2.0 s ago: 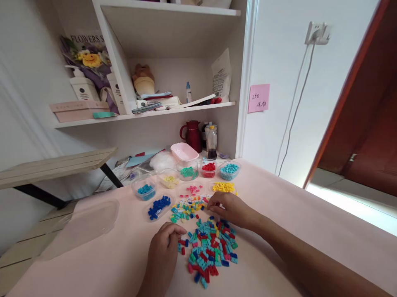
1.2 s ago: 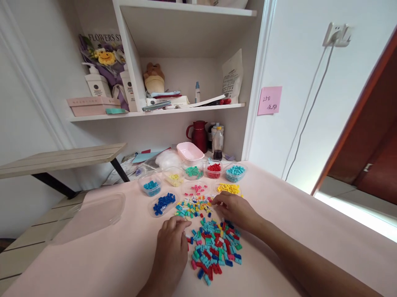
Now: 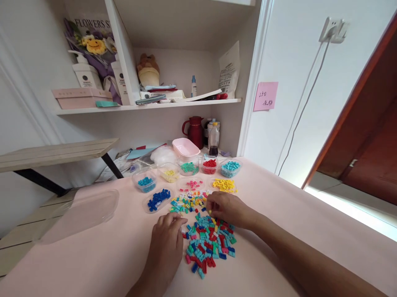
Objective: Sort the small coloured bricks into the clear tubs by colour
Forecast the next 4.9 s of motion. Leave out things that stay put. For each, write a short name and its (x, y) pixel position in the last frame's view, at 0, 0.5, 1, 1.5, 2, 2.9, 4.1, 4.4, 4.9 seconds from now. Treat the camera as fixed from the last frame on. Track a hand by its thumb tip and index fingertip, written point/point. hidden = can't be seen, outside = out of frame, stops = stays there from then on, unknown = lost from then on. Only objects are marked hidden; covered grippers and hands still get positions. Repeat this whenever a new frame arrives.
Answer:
small yellow brick: (210, 212) (208, 210) (210, 210) (210, 210) (227, 186) hidden hidden hidden hidden
right hand: (216, 215)/(212, 213) (215, 215)/(212, 213) (216, 215)/(212, 213) (216, 214)/(214, 212) (229, 189)/(230, 187) (184, 170)/(183, 170) (205, 205)/(194, 205) (205, 207)/(195, 211) (203, 210)/(191, 208)

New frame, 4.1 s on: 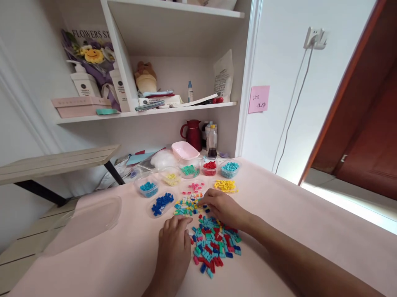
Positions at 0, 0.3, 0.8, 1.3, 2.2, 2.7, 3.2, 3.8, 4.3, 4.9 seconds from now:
small pale yellow brick: hidden hidden hidden hidden hidden hidden (201, 209) (190, 189) hidden hidden
left hand: (183, 232)/(194, 221) (184, 232)/(192, 218) (183, 231)/(192, 217) (186, 237)/(198, 221) (190, 242)/(204, 224) (192, 247)/(211, 232) (190, 242)/(204, 227) (191, 242)/(206, 230) (190, 240)/(204, 231) (187, 236)/(203, 234)
right hand: (208, 207)/(198, 207) (209, 208)/(199, 213) (207, 211)/(195, 210) (212, 210)/(208, 212) (207, 214)/(205, 215) (207, 210)/(203, 211) (206, 211)/(203, 212) (190, 190)/(191, 192) (188, 176)/(183, 176) (203, 211)/(201, 214)

